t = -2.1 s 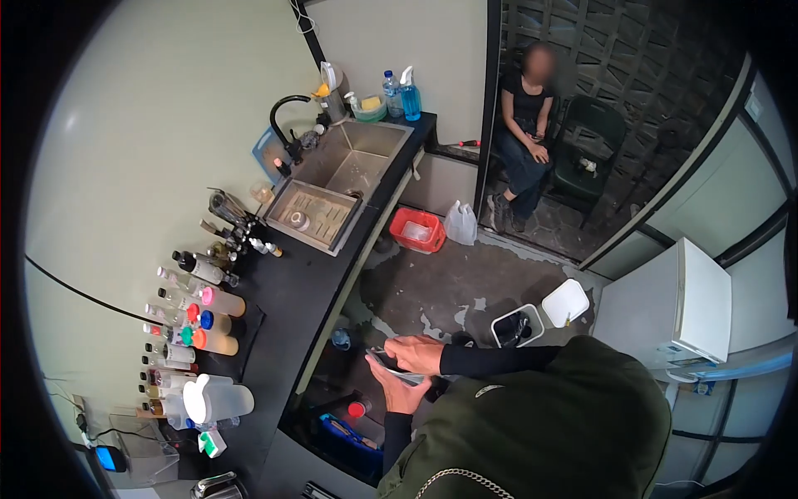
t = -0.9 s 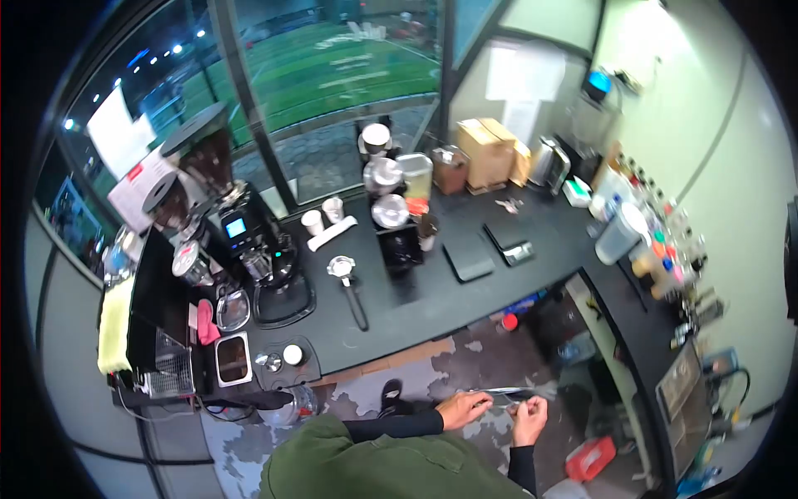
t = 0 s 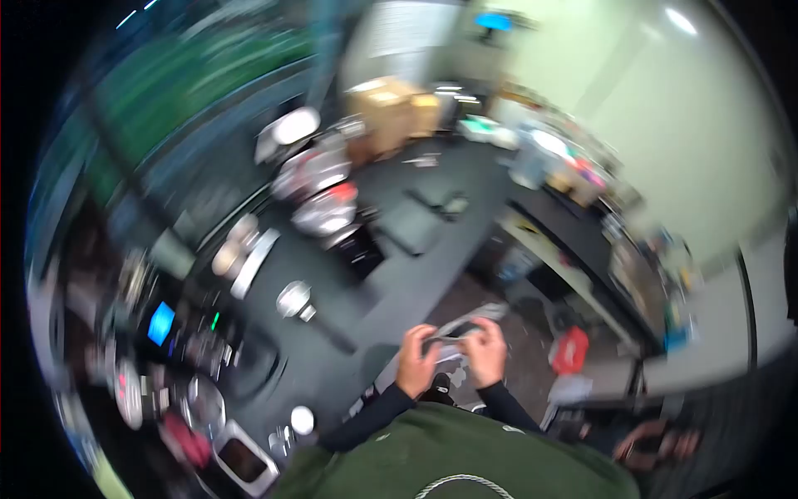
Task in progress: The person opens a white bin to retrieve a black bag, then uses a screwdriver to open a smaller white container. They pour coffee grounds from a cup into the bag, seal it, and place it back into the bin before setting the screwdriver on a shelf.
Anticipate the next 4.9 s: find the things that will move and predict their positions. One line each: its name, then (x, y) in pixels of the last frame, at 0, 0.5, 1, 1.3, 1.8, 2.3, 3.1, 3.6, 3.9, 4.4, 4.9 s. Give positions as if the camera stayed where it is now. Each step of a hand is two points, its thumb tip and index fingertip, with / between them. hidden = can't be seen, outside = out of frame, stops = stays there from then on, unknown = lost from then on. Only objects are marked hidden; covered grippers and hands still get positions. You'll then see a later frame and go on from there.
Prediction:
grey resealable pouch: (459, 332) (496, 343) (526, 356) (530, 357) (508, 354) (492, 342) (561, 364) (554, 363) (522, 355) (413, 358) (410, 343)
left hand: (439, 345)/(431, 331) (470, 359)/(469, 340) (501, 374)/(502, 350) (510, 374)/(513, 353) (487, 380)/(484, 362) (469, 353)/(462, 332) (539, 358)/(546, 335) (527, 368)/(528, 358) (505, 375)/(501, 370) (415, 374)/(411, 369) (405, 357)/(406, 348)
right hand: (470, 337)/(474, 320) (491, 356)/(508, 344) (523, 368)/(537, 359) (530, 368)/(540, 356) (515, 370)/(525, 343) (497, 362)/(514, 343) (556, 380)/(579, 372) (551, 384)/(571, 367) (513, 375)/(525, 349) (373, 341)/(354, 324) (252, 236)/(256, 247)

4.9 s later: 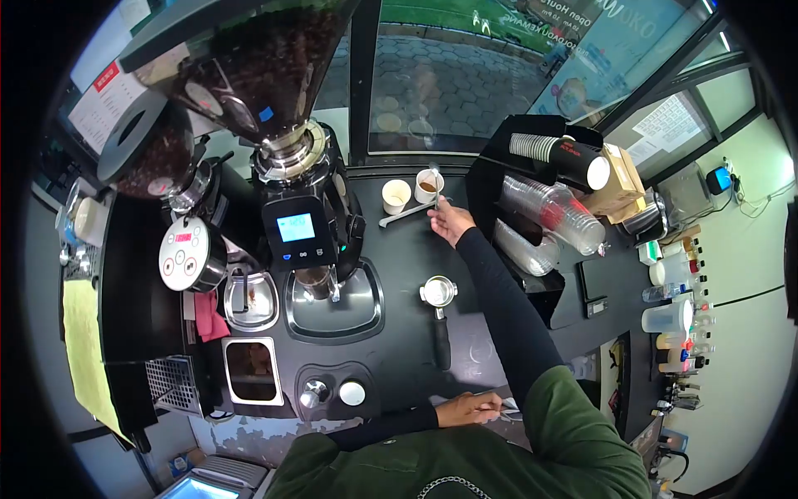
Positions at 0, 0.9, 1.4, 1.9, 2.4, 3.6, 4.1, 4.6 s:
grey resealable pouch: (506, 407) (500, 406) (515, 414) (556, 459) outside outside outside outside
white paper cup for coffee grounds: (428, 186) (428, 184) (486, 239) outside outside outside outside outside
small metal spoon: (436, 187) (399, 200) (399, 200) hidden hidden hidden hidden hidden
left hand: (494, 415)/(498, 407) (488, 416)/(488, 406) (491, 422)/(494, 417) (538, 454)/(542, 450) outside outside outside outside
right hand: (438, 197)/(432, 208) (415, 197)/(448, 166) (481, 262)/(502, 220) outside/(589, 495) outside outside unknown

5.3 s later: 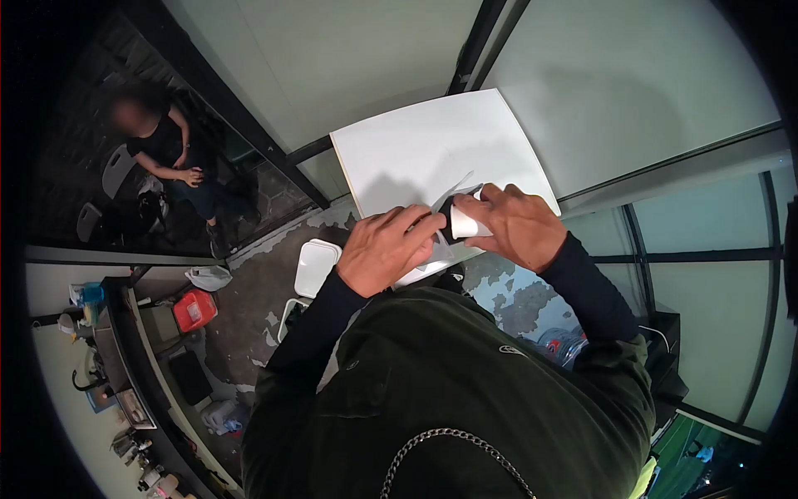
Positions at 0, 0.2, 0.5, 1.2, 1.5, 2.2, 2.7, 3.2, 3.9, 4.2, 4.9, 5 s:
grey resealable pouch: (441, 222) (422, 222) (415, 225) (408, 225) (413, 221) (399, 224) (405, 206) (413, 215) (418, 209) (424, 207) (439, 193) (455, 190)
white paper cup for coffee grounds: (464, 217) (446, 217) (437, 213) (428, 215) (430, 212) (416, 222) (419, 207) (438, 217) (441, 211) (456, 203) (465, 196) (476, 196)
left hand: (426, 243)/(436, 223) (405, 238)/(414, 214) (397, 239)/(407, 217) (395, 223)/(391, 187) (400, 225)/(387, 181) (425, 254)/(410, 202) (419, 235)/(405, 194) (425, 243)/(402, 186) (425, 240)/(406, 189) (417, 234)/(399, 186) (450, 211)/(406, 170) (454, 200)/(420, 170)
right hand: (478, 241)/(465, 198) (452, 241)/(447, 199) (436, 233)/(436, 211) (427, 238)/(437, 202) (425, 240)/(432, 197) (415, 251)/(414, 197) (464, 204)/(456, 167) (417, 240)/(453, 182) (421, 232)/(440, 189) (437, 222)/(460, 181) (451, 216)/(459, 174) (464, 215)/(468, 174)

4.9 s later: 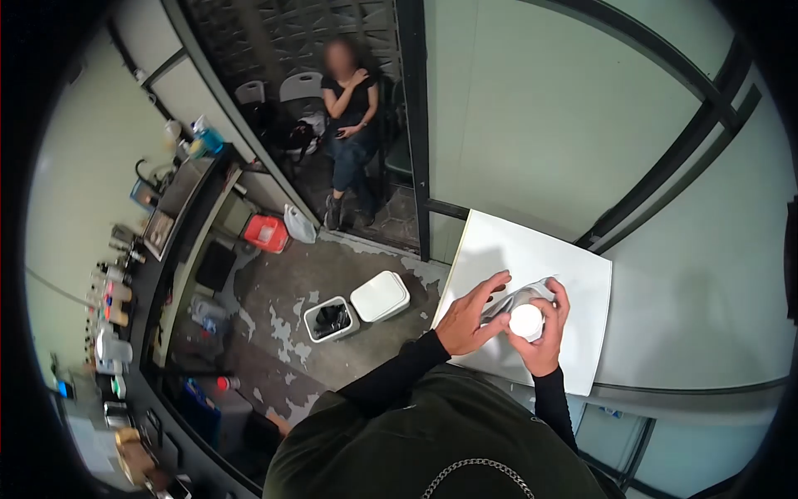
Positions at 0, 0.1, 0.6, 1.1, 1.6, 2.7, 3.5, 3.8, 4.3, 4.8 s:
grey resealable pouch: (511, 304) (517, 306) (495, 313) (503, 318) (503, 316) (528, 324) stops
white paper cup for coffee grounds: (526, 319) (533, 325) (538, 317) (551, 323) (556, 321) (490, 418) (214, 419) (172, 439) outside outside
left hand: (508, 321)/(502, 273) (517, 316)/(511, 280) (510, 303)/(506, 296) (523, 304)/(520, 298) (527, 312)/(520, 304) (510, 430)/(498, 381) (230, 425)/(201, 402) (178, 433)/(165, 436) outside outside
right hand: (507, 326)/(533, 301) (516, 333)/(539, 306) (525, 334)/(548, 301) (542, 340)/(569, 312) (549, 343)/(575, 318) (479, 430)/(496, 387) (249, 425)/(231, 405) (199, 408)/(191, 406) (162, 408)/(159, 410) (156, 392)/(155, 390)

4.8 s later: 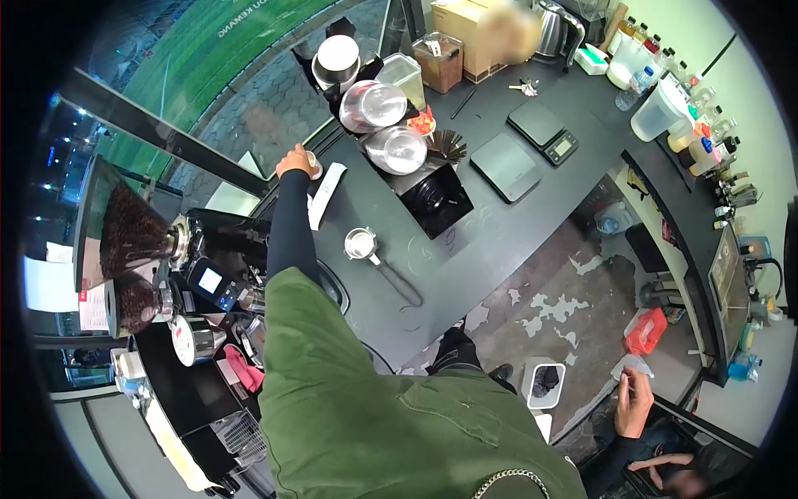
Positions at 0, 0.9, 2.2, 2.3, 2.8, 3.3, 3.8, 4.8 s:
left hand: (317, 169)/(298, 150) (447, 190)/(447, 136) outside outside outside outside outside outside
right hand: (626, 379)/(629, 371) (600, 433)/(604, 424) outside outside outside outside outside outside

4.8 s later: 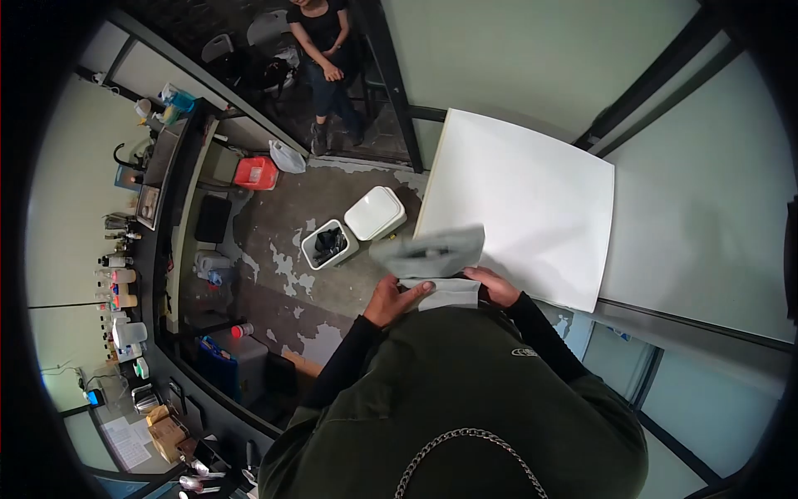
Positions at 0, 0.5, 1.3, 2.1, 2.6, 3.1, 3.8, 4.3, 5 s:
grey resealable pouch: (434, 264) (393, 251) (370, 263) (409, 276) (423, 301) (407, 295) (350, 288) (365, 304) (372, 323)
left hand: (428, 291)/(421, 272) (363, 271)/(371, 263) (345, 280)/(349, 269) (379, 275)/(391, 268) (407, 310)/(413, 305) (377, 301)/(374, 296) (316, 297)/(316, 284) (342, 307)/(341, 291) (361, 326)/(356, 309)
right hand: (464, 276)/(451, 273) (405, 269)/(400, 263) (372, 273)/(373, 268) (417, 278)/(413, 262) (434, 298)/(425, 288) (413, 293)/(405, 282) (343, 295)/(339, 281) (362, 317)/(355, 297) (375, 340)/(362, 313)

